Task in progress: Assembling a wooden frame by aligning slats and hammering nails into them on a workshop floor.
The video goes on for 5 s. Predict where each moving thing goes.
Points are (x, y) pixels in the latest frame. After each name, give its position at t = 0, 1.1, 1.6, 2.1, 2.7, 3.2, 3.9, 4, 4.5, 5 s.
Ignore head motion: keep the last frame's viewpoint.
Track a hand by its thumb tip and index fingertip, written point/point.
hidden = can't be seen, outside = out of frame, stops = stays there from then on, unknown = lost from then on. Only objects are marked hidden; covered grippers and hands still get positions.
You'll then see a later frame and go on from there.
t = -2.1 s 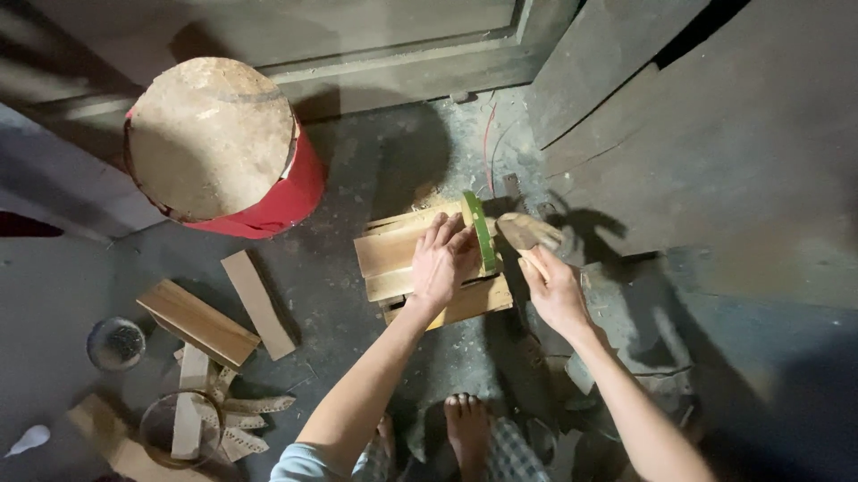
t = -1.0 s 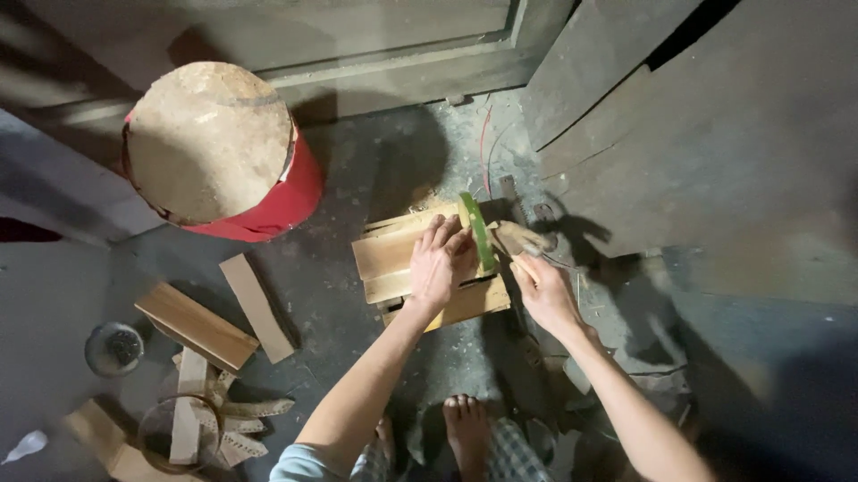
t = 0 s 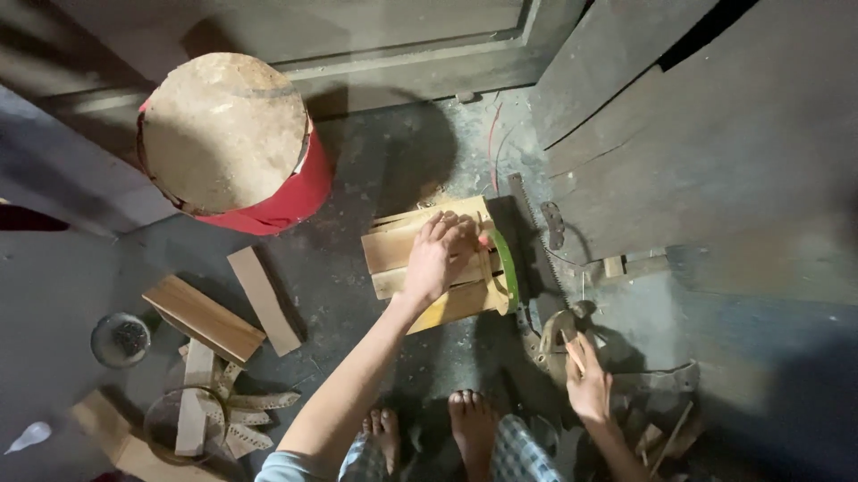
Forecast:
claw hammer with wooden handle: (568, 343) (547, 328) stops
wooden slat frame with green band: (429, 254) (446, 244) (446, 244) (440, 244) (436, 243) (425, 246) (419, 248) (422, 247) (416, 244) (414, 243)
left hand: (467, 253)/(468, 222) (414, 250)/(412, 234) (415, 251)/(408, 221) (412, 258)/(405, 219) (405, 262)/(407, 224) (357, 262)/(356, 250) (360, 263)/(334, 244) (375, 237)/(400, 243) (433, 279)/(440, 260) (428, 270)/(431, 265)
right hand: (573, 362)/(580, 334) (481, 249)/(483, 241) (482, 244)/(483, 233) (475, 240)/(479, 223) (473, 229)/(474, 217) (470, 229)/(471, 220) (463, 236)/(465, 225) (463, 237)/(465, 223) (460, 236)/(463, 231) (460, 234)/(461, 231)

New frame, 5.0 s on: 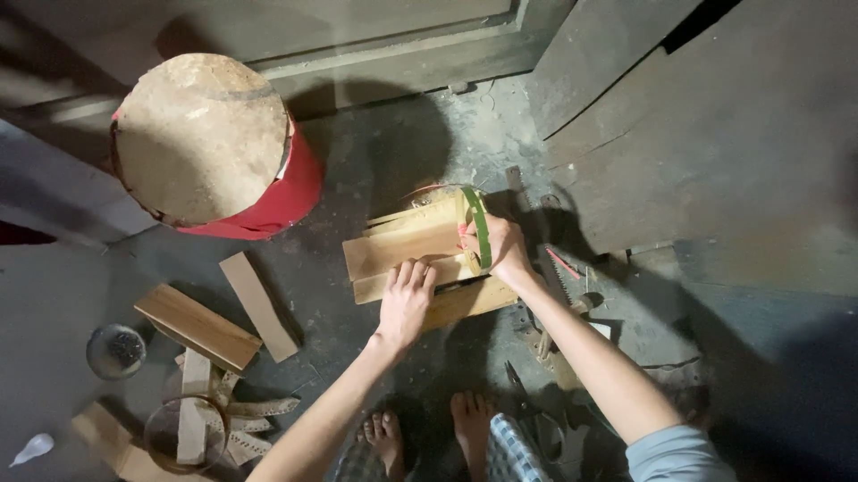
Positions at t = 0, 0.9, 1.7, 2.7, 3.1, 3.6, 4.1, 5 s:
left hand: (428, 277)/(431, 272) (351, 286)/(346, 279) (362, 290)/(352, 256) (469, 244)/(469, 234) (469, 240)/(467, 240) stops
right hand: (461, 239)/(461, 235) (461, 239)/(462, 234) (465, 236)/(469, 232) (485, 236)/(479, 228) (483, 235)/(480, 228) (481, 234)/(480, 227) (495, 259)/(486, 240) (475, 277)/(476, 267)

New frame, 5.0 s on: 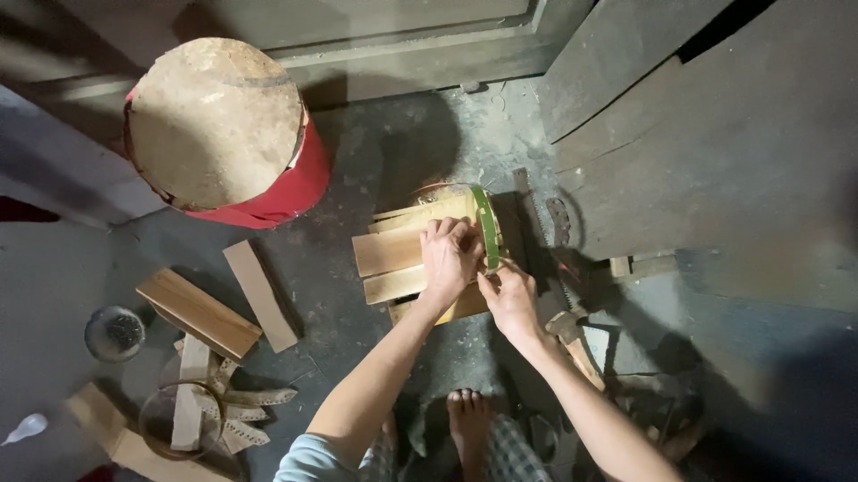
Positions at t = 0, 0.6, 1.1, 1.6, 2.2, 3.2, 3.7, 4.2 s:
left hand: (481, 244)/(476, 241) (481, 239)/(475, 235) (480, 239)/(476, 232) (479, 241)/(478, 236) (471, 279)/(470, 241) (452, 269)/(477, 240) stops
right hand: (480, 277)/(482, 267) (480, 279)/(482, 271) (482, 277)/(482, 268) (483, 277)/(482, 270) (481, 276)/(478, 268) (510, 259)/(495, 234) (487, 238)/(477, 222) (496, 236)/(483, 218)

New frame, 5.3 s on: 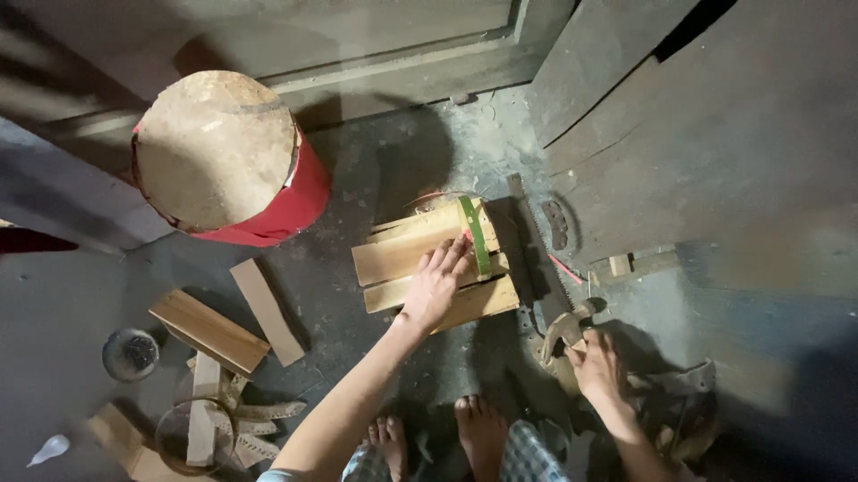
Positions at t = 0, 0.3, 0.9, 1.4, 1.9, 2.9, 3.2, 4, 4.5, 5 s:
claw hammer with wooden handle: (572, 337) (576, 340) (530, 258) (514, 248) (517, 251) (517, 245) (516, 244) (506, 250) (514, 248) (500, 246)
right hand: (574, 351)/(585, 337) (589, 358)/(589, 334) (521, 268)/(529, 290) (512, 277)/(507, 268) (509, 273)/(506, 260) (515, 270)/(509, 255) (513, 270)/(511, 255) (512, 266)/(512, 249) (513, 271)/(506, 260) (510, 265)/(502, 250)

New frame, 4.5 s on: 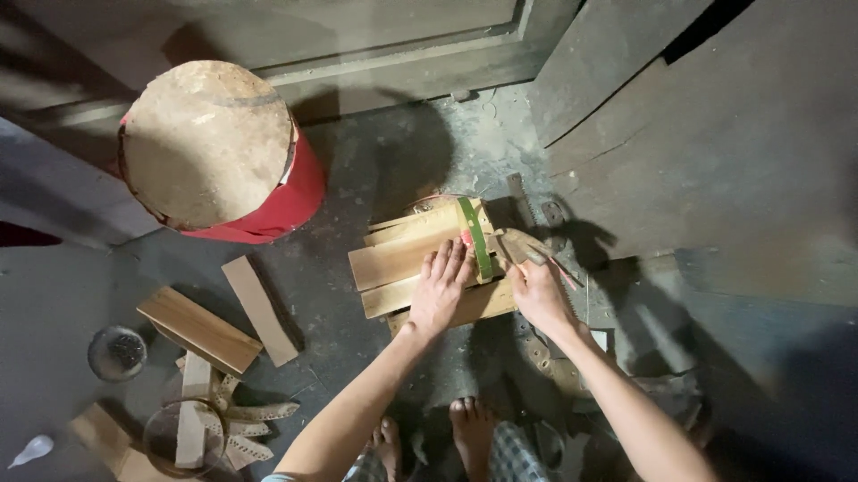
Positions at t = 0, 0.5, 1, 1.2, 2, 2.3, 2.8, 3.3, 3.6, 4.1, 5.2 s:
right hand: (514, 274)/(506, 263) (512, 268)/(504, 253) (506, 270)/(508, 263) (496, 248)/(497, 243) (507, 271)/(505, 269) (507, 267)/(513, 283) (511, 268)/(508, 269) (511, 273)/(509, 276) (511, 274)/(507, 266) (511, 278)/(507, 263) (511, 274)/(506, 279)

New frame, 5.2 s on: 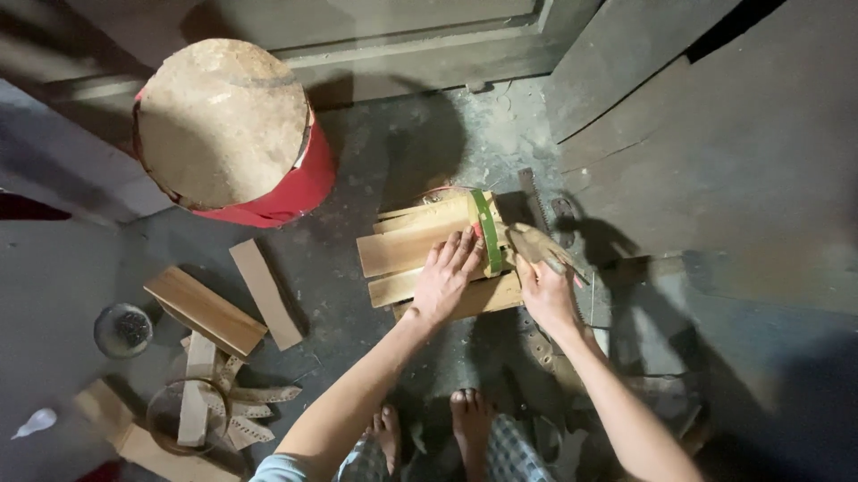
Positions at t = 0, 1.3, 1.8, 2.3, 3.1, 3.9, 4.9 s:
right hand: (519, 267)/(513, 272) (514, 271)/(509, 258) (518, 273)/(516, 263) (516, 270)/(512, 255) (508, 268)/(508, 262) (510, 274)/(507, 260) (507, 263)/(504, 256)

